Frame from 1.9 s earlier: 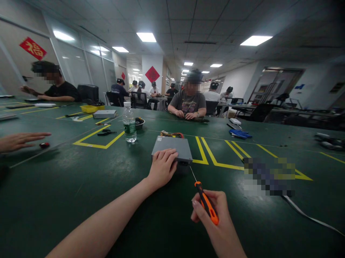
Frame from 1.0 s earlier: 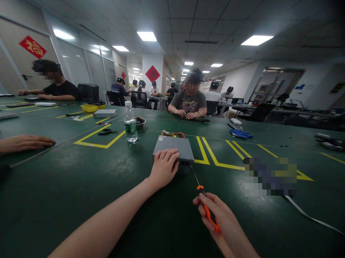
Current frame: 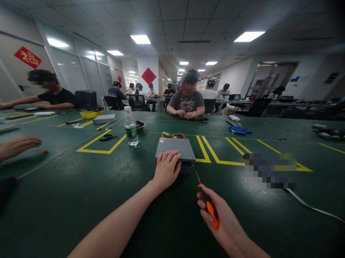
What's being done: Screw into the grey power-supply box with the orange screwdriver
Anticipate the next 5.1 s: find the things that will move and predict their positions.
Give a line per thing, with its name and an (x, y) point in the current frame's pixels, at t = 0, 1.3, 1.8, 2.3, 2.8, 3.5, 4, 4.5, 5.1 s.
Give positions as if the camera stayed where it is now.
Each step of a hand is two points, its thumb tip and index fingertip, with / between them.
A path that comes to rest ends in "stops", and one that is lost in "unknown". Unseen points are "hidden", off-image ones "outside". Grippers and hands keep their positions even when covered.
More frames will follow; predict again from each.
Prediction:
orange and black screwdriver: (205, 195) (193, 195) (192, 194) (191, 194) (189, 192) (185, 192) stops
left hand: (180, 163)/(182, 156) (180, 163)/(181, 156) (180, 163)/(181, 156) (183, 169)/(185, 163) (185, 169)/(186, 169) (179, 164)/(184, 156) stops
right hand: (201, 185)/(200, 190) (189, 183)/(185, 193) (186, 184)/(188, 194) (189, 185)/(187, 190) (194, 202)/(187, 187) (187, 219)/(178, 214) (188, 221)/(180, 209) (188, 221)/(179, 205) (189, 221)/(183, 209)

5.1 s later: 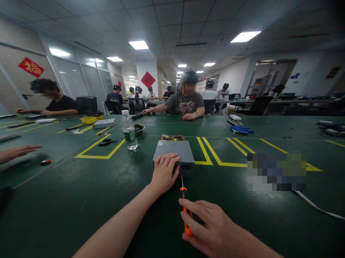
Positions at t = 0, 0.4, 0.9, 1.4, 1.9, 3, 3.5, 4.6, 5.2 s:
orange and black screwdriver: (184, 199) (185, 198) (185, 198) (185, 198) (187, 198) (190, 197) (191, 197) (208, 200) (208, 199)
right hand: (188, 232)/(182, 218) (188, 234)/(180, 215) (189, 234)/(181, 216) (187, 233)/(183, 217) (189, 234)/(185, 215) (193, 217)/(186, 203) (193, 210)/(187, 206) (213, 211)/(204, 209) (213, 211)/(204, 209)

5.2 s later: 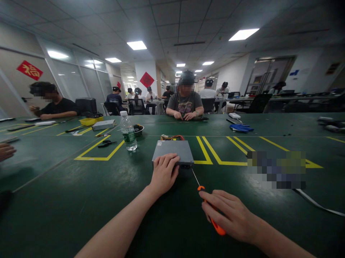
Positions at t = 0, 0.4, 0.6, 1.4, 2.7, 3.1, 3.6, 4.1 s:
orange and black screwdriver: (207, 199) (198, 197) stops
right hand: (212, 211)/(203, 208) (203, 226)/(194, 212) (204, 224)/(202, 219) (206, 236)/(195, 217) (207, 237)/(196, 216) (206, 240)/(196, 216) stops

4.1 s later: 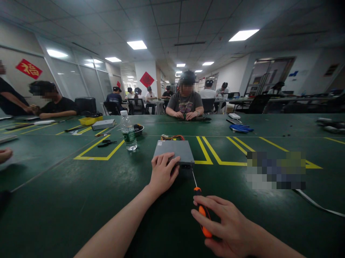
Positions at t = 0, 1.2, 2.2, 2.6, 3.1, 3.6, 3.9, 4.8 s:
orange and black screwdriver: (200, 199) (191, 200) (184, 200) (185, 199) (186, 199) (188, 197) stops
right hand: (208, 240)/(195, 215) (196, 238)/(187, 213) (187, 236)/(178, 215) (189, 238)/(180, 215) (191, 236)/(180, 216) (195, 233)/(184, 214) (195, 236)/(188, 211) (193, 236)/(188, 211)

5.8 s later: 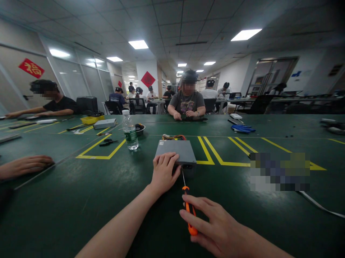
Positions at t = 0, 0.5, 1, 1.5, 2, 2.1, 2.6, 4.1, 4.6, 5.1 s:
orange and black screwdriver: (188, 198) (189, 199) (188, 199) (206, 199) (205, 197) (206, 196) (205, 198) (198, 216) (192, 217) (208, 216)
left hand: (179, 166)/(180, 157) (179, 166)/(180, 157) (179, 166)/(180, 157) (179, 166)/(180, 157) (179, 166)/(180, 157) (179, 166)/(180, 157) (179, 166)/(180, 157) (173, 173)/(174, 163) stops
right hand: (195, 235)/(183, 214) (195, 233)/(186, 213) (193, 236)/(186, 216) (213, 230)/(201, 215) (211, 226)/(201, 211) (211, 225)/(201, 211) (209, 232)/(202, 213) outside/(191, 236) outside/(187, 236) (206, 225)/(205, 206)

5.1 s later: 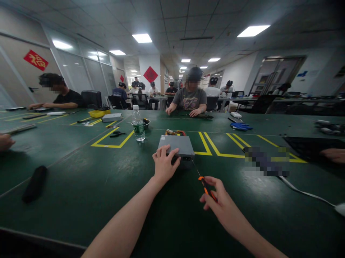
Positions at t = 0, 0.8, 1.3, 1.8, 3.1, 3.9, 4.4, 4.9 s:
orange and black screwdriver: (205, 186) (202, 187) (199, 186) (199, 186) (189, 185) stops
right hand: (203, 191)/(203, 180) (197, 179)/(198, 185) (198, 180)/(194, 183) (198, 180)/(194, 184) (185, 178)/(185, 183) (185, 178)/(185, 182) stops

